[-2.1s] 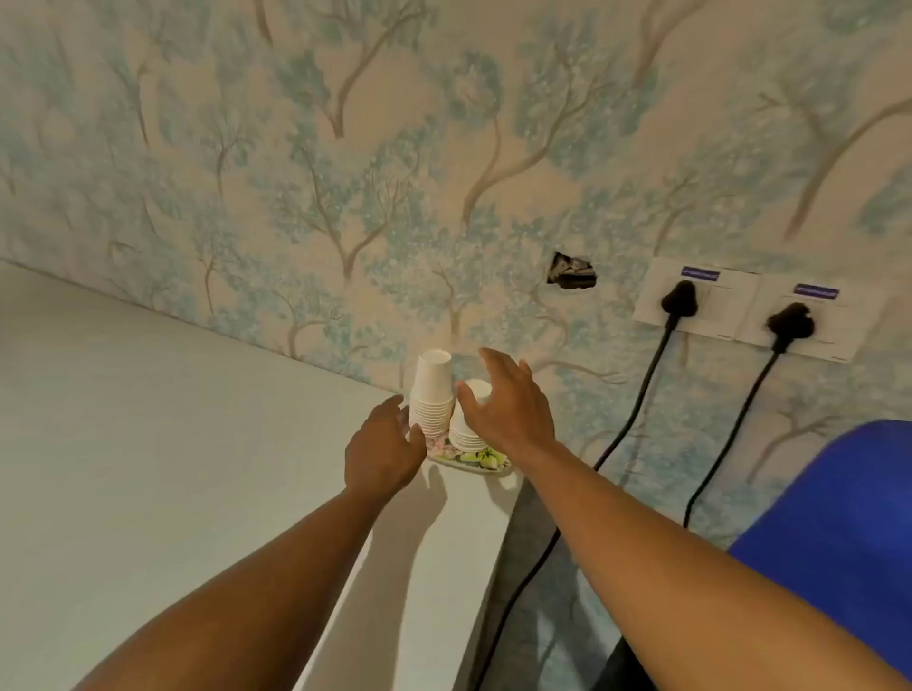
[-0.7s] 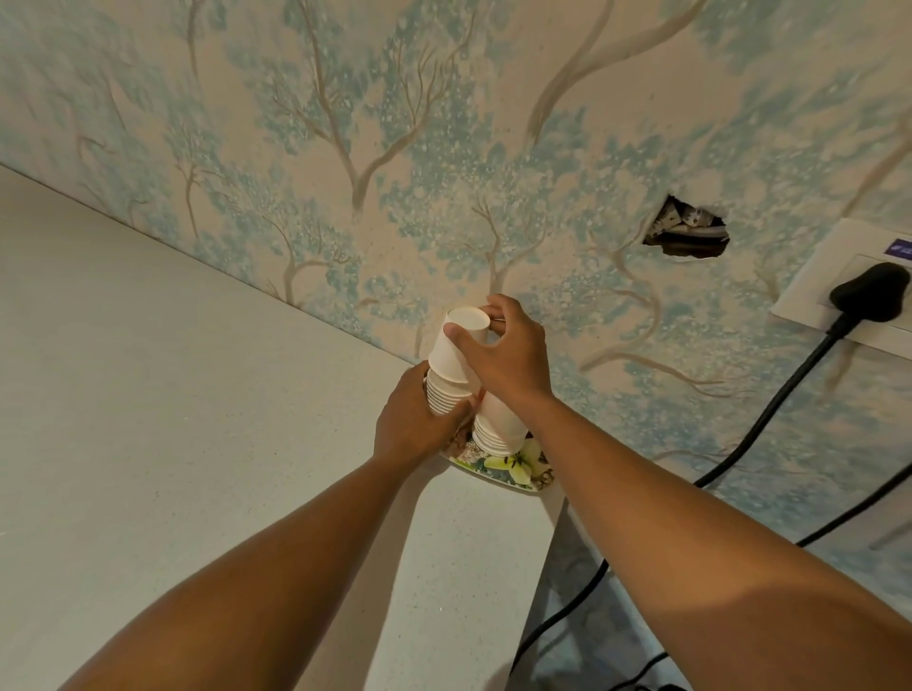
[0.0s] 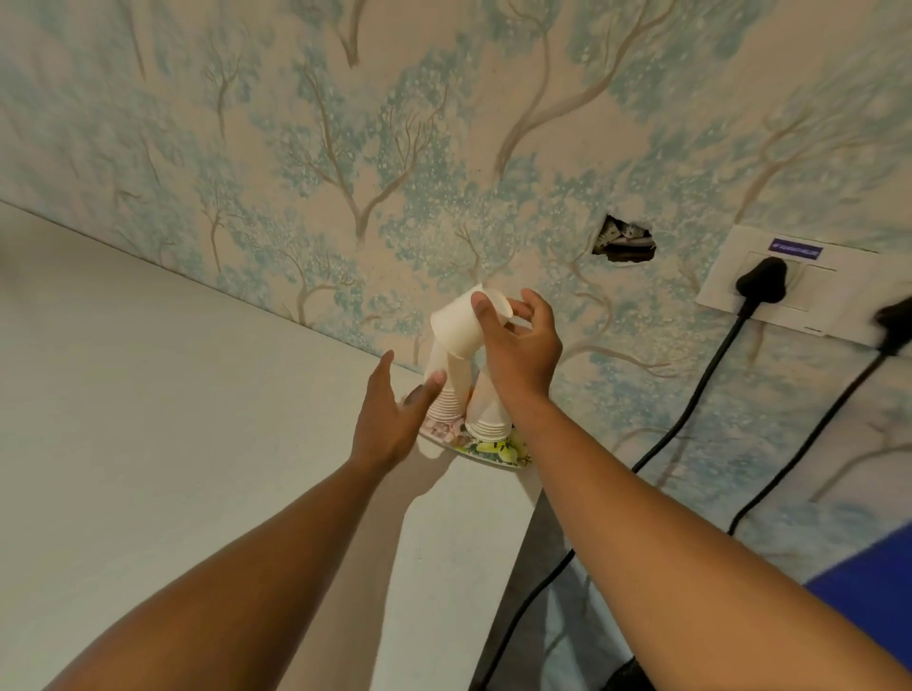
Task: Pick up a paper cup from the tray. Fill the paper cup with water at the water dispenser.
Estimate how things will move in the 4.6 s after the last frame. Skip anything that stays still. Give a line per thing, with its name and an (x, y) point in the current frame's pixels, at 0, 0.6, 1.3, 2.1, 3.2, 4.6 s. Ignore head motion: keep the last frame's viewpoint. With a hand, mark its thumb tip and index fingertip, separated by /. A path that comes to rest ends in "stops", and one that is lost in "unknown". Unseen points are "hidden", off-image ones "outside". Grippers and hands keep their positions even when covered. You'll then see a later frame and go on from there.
white paper cup: (467, 322) (457, 495) outside outside outside outside
left hand: (442, 373)/(394, 349) (432, 459)/(444, 441) outside/(598, 663) outside outside outside
right hand: (479, 299)/(522, 290) (484, 512)/(516, 468) outside outside outside outside

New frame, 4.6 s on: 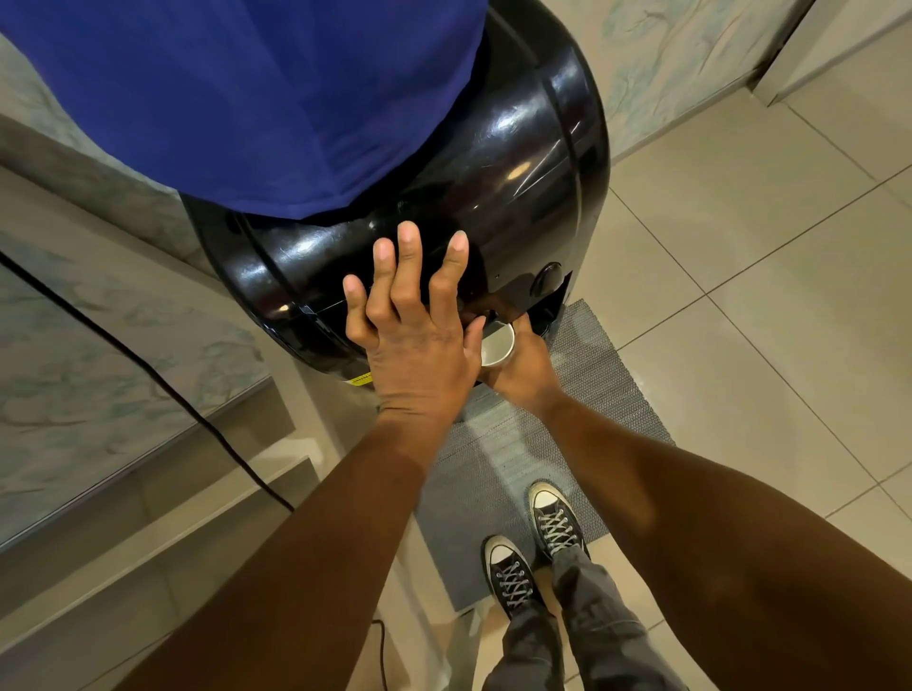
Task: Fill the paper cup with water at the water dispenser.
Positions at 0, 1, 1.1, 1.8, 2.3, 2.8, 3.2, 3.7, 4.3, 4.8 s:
white paper cup: (494, 346) (492, 345) (492, 344) (492, 348) (494, 347) (494, 347) (494, 347) (493, 347) (495, 348) (509, 366)
left hand: (474, 312)/(445, 230) (474, 314)/(445, 231) (474, 314)/(443, 231) (476, 314)/(445, 232) (475, 314)/(444, 231) (476, 314)/(444, 231) (476, 313)/(445, 231) (476, 315)/(446, 234) (481, 317)/(443, 231) (486, 333)/(442, 233)
right hand: (460, 367)/(491, 313) (458, 364)/(476, 321) (461, 364)/(478, 317) (456, 369)/(485, 319) (458, 367)/(489, 327) (456, 365)/(488, 323) (458, 364)/(489, 325) (459, 367)/(492, 327) (461, 370)/(492, 336) (486, 390)/(515, 346)

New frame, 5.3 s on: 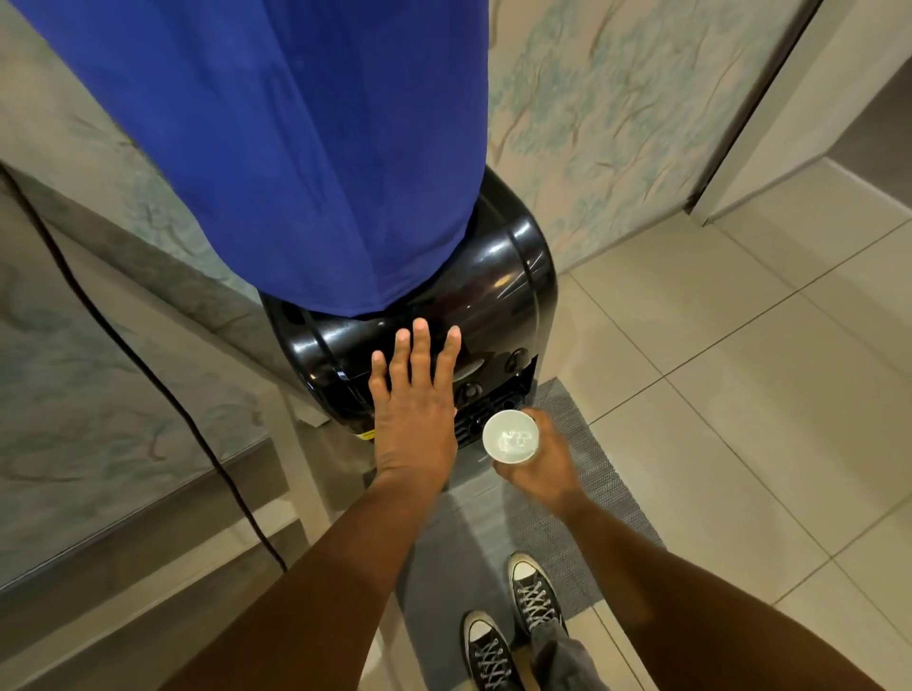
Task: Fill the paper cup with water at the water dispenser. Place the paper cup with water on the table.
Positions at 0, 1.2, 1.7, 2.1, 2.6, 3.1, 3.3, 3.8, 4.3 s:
white paper cup: (510, 439) (362, 391) outside outside hidden hidden hidden hidden hidden
left hand: (453, 395)/(447, 325) (384, 430)/(329, 338) (60, 385)/(39, 287) outside unknown
right hand: (493, 467)/(516, 418) (343, 441)/(371, 344) outside/(82, 286) unknown

